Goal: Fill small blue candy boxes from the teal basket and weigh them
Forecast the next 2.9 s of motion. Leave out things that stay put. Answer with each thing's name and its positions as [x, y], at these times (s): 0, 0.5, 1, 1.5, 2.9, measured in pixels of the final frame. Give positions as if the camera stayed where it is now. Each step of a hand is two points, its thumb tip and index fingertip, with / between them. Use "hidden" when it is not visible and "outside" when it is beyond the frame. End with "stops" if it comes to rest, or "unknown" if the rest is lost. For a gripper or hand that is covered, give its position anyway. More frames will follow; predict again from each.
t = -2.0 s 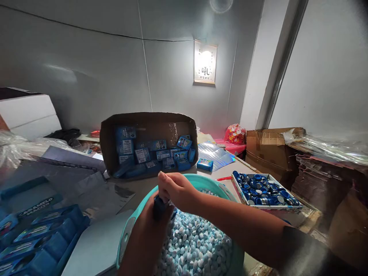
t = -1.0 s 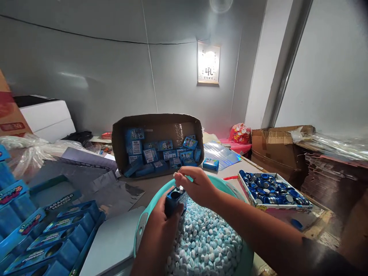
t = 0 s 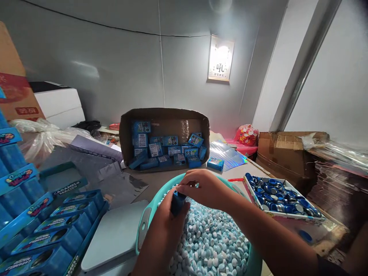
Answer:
small blue candy box: [179, 201] [152, 191] [115, 223] [115, 228] [115, 228]
left hand: [188, 198]/[184, 185] [156, 195]/[140, 183] [118, 226]/[101, 209] [50, 245]/[54, 230] [79, 236]/[80, 218]
right hand: [177, 187]/[181, 196] [181, 186]/[181, 185] [184, 229]/[183, 223] [186, 213]/[187, 217] [164, 201]/[162, 200]

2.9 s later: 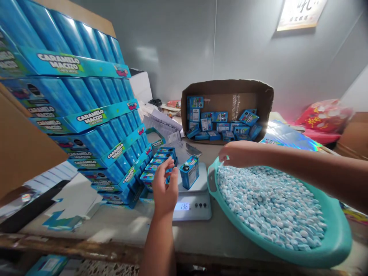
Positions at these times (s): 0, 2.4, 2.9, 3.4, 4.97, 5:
left hand: [177, 168]/[174, 159] [177, 168]/[181, 163] [176, 168]/[178, 162] [171, 167]/[176, 162] stops
right hand: [226, 163]/[222, 163] [184, 156]/[182, 157] [239, 189]/[232, 187] [215, 165]/[216, 171] [237, 178]/[237, 185] [233, 175]/[234, 183]

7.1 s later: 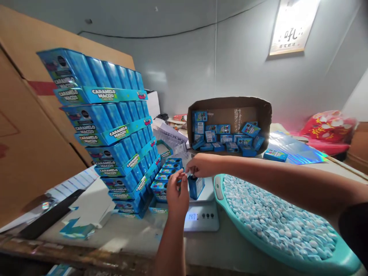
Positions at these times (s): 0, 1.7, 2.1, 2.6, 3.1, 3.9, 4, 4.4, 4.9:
small blue candy box: [196, 186] [196, 186] [196, 186] [196, 186] [196, 186] [196, 186] [196, 181] [193, 182] [171, 199]
right hand: [197, 174]/[188, 177] [211, 172]/[207, 174] [194, 177]/[192, 179] [194, 176]/[191, 179] unknown

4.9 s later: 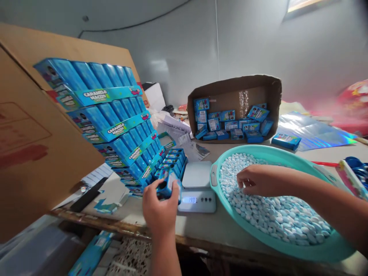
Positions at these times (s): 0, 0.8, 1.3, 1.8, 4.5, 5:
small blue candy box: [169, 185] [159, 183] [157, 188] [161, 184] hidden [167, 184]
left hand: [174, 181]/[165, 179] [171, 179]/[163, 177] [169, 182]/[161, 188] [172, 179]/[157, 172] unknown
right hand: [247, 191]/[245, 192] [245, 192]/[247, 193] [245, 193]/[248, 194] [245, 193]/[248, 193] outside unknown

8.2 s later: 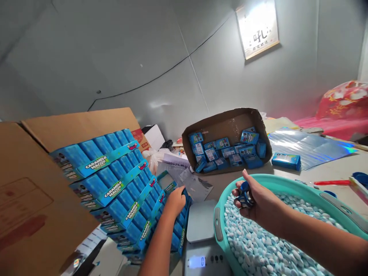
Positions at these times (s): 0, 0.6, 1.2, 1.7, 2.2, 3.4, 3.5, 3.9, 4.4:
handful of blue metal caps: [245, 196] [244, 203] [247, 202] [245, 200] hidden [246, 211] [245, 213] [240, 222] [240, 224]
left hand: [181, 196]/[185, 186] [184, 195]/[186, 189] [184, 197]/[183, 188] [183, 198]/[184, 190] [240, 210]/[240, 198] [187, 201]/[183, 197] [194, 198]/[193, 194] [243, 221]/[239, 212] [222, 219]/[225, 220]
right hand: [240, 173]/[239, 185] [238, 178]/[237, 194] stops

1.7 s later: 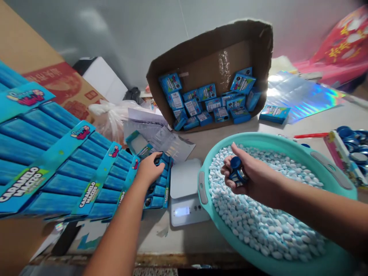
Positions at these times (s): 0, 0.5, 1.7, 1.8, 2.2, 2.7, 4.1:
handful of blue metal caps: [237, 172] hidden [237, 183] [236, 184] [231, 197] [229, 197] [233, 190]
left hand: [161, 162]/[162, 153] [232, 185]/[234, 172] [166, 167]/[162, 162] [173, 170]/[172, 163] [234, 197]/[231, 189] [210, 195]/[212, 195] [181, 193]/[180, 183]

